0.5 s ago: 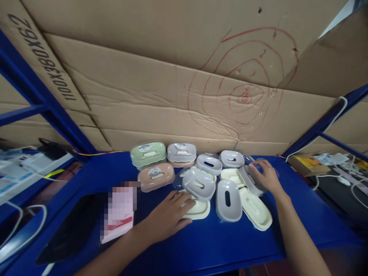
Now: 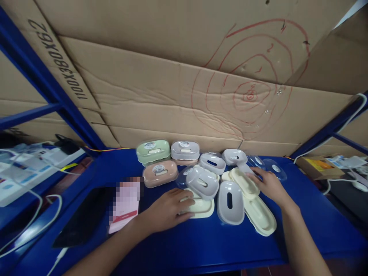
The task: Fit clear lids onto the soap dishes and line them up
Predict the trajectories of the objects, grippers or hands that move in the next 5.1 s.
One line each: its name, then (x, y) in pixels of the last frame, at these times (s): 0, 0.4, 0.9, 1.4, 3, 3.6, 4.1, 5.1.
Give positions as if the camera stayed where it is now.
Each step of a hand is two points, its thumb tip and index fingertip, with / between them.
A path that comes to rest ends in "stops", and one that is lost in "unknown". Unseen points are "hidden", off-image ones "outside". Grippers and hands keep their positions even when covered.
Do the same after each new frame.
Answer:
grey slotted soap dish tray: (185, 150) (185, 150) (185, 150) (184, 155) hidden (204, 162) stops
grey slotted soap dish tray: (244, 182) (241, 175) stops
green slotted soap dish tray: (153, 150) (153, 150) (153, 150) (153, 150) (153, 150) (153, 151) (156, 152) (176, 162)
pink slotted soap dish tray: (186, 161) (186, 161) hidden hidden (184, 159) (183, 159) (199, 151) (195, 160)
pink soap dish with cream base: (160, 173) (165, 172) (167, 176) (163, 178) (168, 182) (166, 187) stops
clear lid with sticker: (159, 169) (165, 169) (168, 172) (163, 172) (174, 175) (170, 178) stops
clear lid with sticker: (185, 145) (185, 145) (206, 148) hidden hidden hidden hidden hidden
clear lid with sticker: (151, 146) (151, 146) (151, 146) (151, 146) (151, 146) (151, 146) (155, 147) (186, 148)
cream soap dish base: (199, 205) (186, 226) stops
left hand: (191, 210)/(195, 203) (167, 178)/(169, 166) (170, 179)/(170, 182) (165, 189)/(172, 180) (164, 171)/(169, 168) (154, 163)/(147, 148) (155, 162)/(135, 145) (173, 177)/(164, 151)
right hand: (247, 176)/(246, 171) (202, 162)/(199, 146) (204, 146)/(202, 146) (189, 163)/(186, 158) (191, 155)/(187, 149) (186, 165)/(184, 163) (199, 145)/(199, 148) (195, 149)/(189, 144)

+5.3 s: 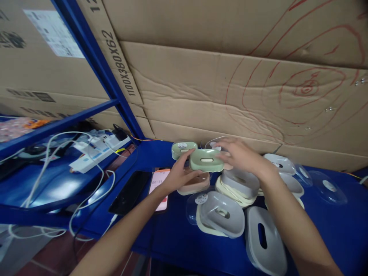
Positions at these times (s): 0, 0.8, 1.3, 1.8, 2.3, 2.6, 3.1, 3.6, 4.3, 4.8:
grey slotted soap dish tray: (223, 214) (223, 214) (223, 214) (223, 214) (223, 214) (223, 214) (223, 214) (223, 214) (226, 235) (217, 240)
green slotted soap dish tray: (206, 160) (230, 150) (228, 154) (225, 160) stops
green slotted soap dish tray: (184, 150) (186, 153) (186, 146) (204, 156) (204, 155) (215, 143) (250, 155) (254, 167) stops
clear lid with sticker: (183, 146) (186, 148) (185, 140) (204, 146) (238, 147) stops
cream soap dish base: (209, 223) (209, 223) (209, 223) (209, 223) (209, 223) (209, 223) (209, 223) (209, 223) (212, 246) (214, 257)
cream soap dish base: (206, 169) (177, 187) (177, 187) (177, 187) (177, 187) (177, 187) (181, 161) (174, 160) stops
cream soap dish base: hidden hidden hidden (206, 167) (196, 156) (190, 150) stops
left hand: (201, 172)/(195, 149) (180, 161)/(179, 146) (185, 152)/(178, 137) (199, 170)/(190, 142) (199, 170)/(192, 143) (196, 162)/(195, 146) (186, 145)/(187, 144) (209, 223)/(217, 205) (207, 261)/(211, 253) (202, 261)/(206, 237)

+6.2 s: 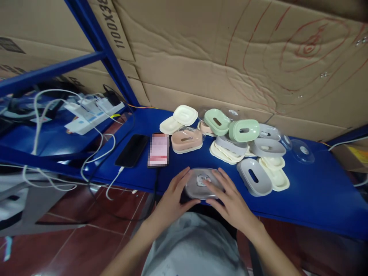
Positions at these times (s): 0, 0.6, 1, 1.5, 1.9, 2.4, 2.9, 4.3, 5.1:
grey slotted soap dish tray: (204, 186) (204, 186) (206, 185) (311, 188) stops
grey slotted soap dish tray: (254, 176) (254, 176) (254, 176) (259, 177) (225, 185) (225, 178) (222, 182) (206, 178) (227, 190)
clear lid with sticker: (204, 182) (204, 183) (207, 181) (313, 185) stops
clear lid with sticker: (189, 136) (189, 136) (189, 136) (189, 136) (189, 136) (189, 136) (189, 136) (208, 174) (228, 187)
cream soap dish base: (277, 177) (277, 177) (277, 177) (277, 177) (277, 173) (231, 191) (226, 193) hidden hidden
left hand: (196, 198)/(191, 172) (196, 199)/(194, 174) (197, 200)/(195, 174) (241, 194)/(256, 187) (214, 199)/(221, 193) (212, 193)/(220, 186) (210, 199)/(219, 191) (201, 193)/(192, 165) (201, 194)/(202, 173)
right hand: (209, 200)/(203, 181) (210, 201)/(209, 182) (214, 201)/(212, 184) (303, 195)/(330, 191) (268, 189)/(269, 179) (238, 202)/(240, 188) (247, 187)/(246, 172) (220, 193)/(218, 175) (236, 210)/(233, 194)

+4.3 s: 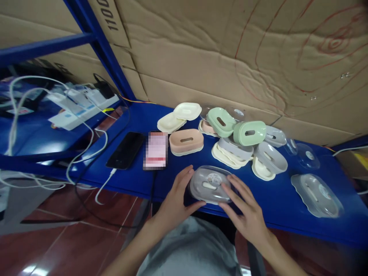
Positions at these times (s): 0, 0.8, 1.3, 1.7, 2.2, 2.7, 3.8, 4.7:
grey slotted soap dish tray: (210, 186) (233, 199) (295, 194) (300, 198) stops
green slotted soap dish tray: (250, 133) (250, 133) (250, 133) (250, 133) (249, 132) (215, 176) (212, 179) (211, 179)
clear lid with sticker: (212, 182) (234, 196) (297, 193) (303, 194) stops
clear lid with sticker: hidden hidden hidden hidden hidden (247, 127) (247, 128) (212, 177)
cream soap dish base: (228, 159) (228, 159) (228, 159) (213, 185) (210, 183) (205, 189) (212, 191) hidden
left hand: (203, 200)/(194, 171) (202, 201)/(205, 178) (226, 177)/(230, 164) (208, 198)/(212, 194) (199, 195)/(206, 191) (198, 191)/(202, 175) (199, 191)/(203, 183) (201, 192)/(200, 171)
right hand: (224, 201)/(223, 183) (240, 219)/(238, 203) (286, 207)/(298, 193) (239, 182)/(238, 167) (250, 145)/(245, 138) (214, 192)/(204, 184) (240, 135)/(235, 122) (211, 194)/(216, 168)

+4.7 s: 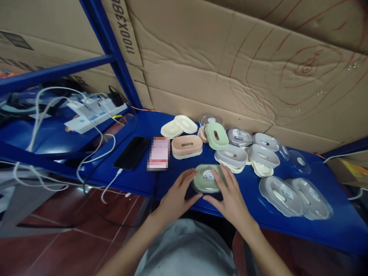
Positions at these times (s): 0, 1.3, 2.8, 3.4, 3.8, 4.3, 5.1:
grey slotted soap dish tray: (231, 156) (231, 156) (213, 182) (209, 183) (209, 182) (210, 181) (210, 187)
green slotted soap dish tray: (208, 179) (271, 204) (292, 198) stops
clear lid with sticker: (209, 176) (274, 200) (295, 194) stops
clear lid with sticker: (211, 123) (211, 123) (211, 123) (212, 128) (218, 154) (247, 188) (211, 184)
left hand: (199, 193)/(199, 173) (200, 194)/(205, 184) (203, 194)/(206, 180) (198, 193)/(202, 186) (200, 193)/(203, 179) (200, 193)/(203, 183) (200, 197)/(202, 174)
right hand: (208, 195)/(213, 170) (265, 213)/(278, 200) (221, 205)/(217, 192) (216, 143)/(214, 138) (235, 137)/(227, 136) (256, 181)/(256, 175) (212, 202)/(207, 183)

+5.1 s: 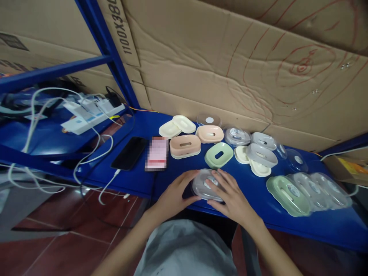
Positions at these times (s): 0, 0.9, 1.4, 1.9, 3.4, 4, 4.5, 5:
grey slotted soap dish tray: (208, 186) (223, 195) (282, 203) (335, 210) (336, 212) (336, 212) (336, 212) hidden
green slotted soap dish tray: (219, 155) (219, 155) (219, 155) (219, 155) (204, 165) (209, 176) (208, 179) (210, 180)
clear lid with sticker: (209, 182) (225, 191) (285, 199) (338, 207) (339, 209) (339, 209) (339, 209) hidden
cream soap dish base: (260, 169) (260, 169) (260, 169) (260, 169) (242, 179) (211, 191) (210, 193) hidden
left hand: (198, 196)/(200, 173) (198, 196)/(201, 175) (202, 187)/(208, 176) (209, 178)/(213, 167) (195, 176)/(198, 173) (202, 191)/(204, 186) (203, 195)/(206, 193) (202, 193)/(206, 191)
right hand: (210, 201)/(205, 182) (226, 209)/(228, 190) unknown

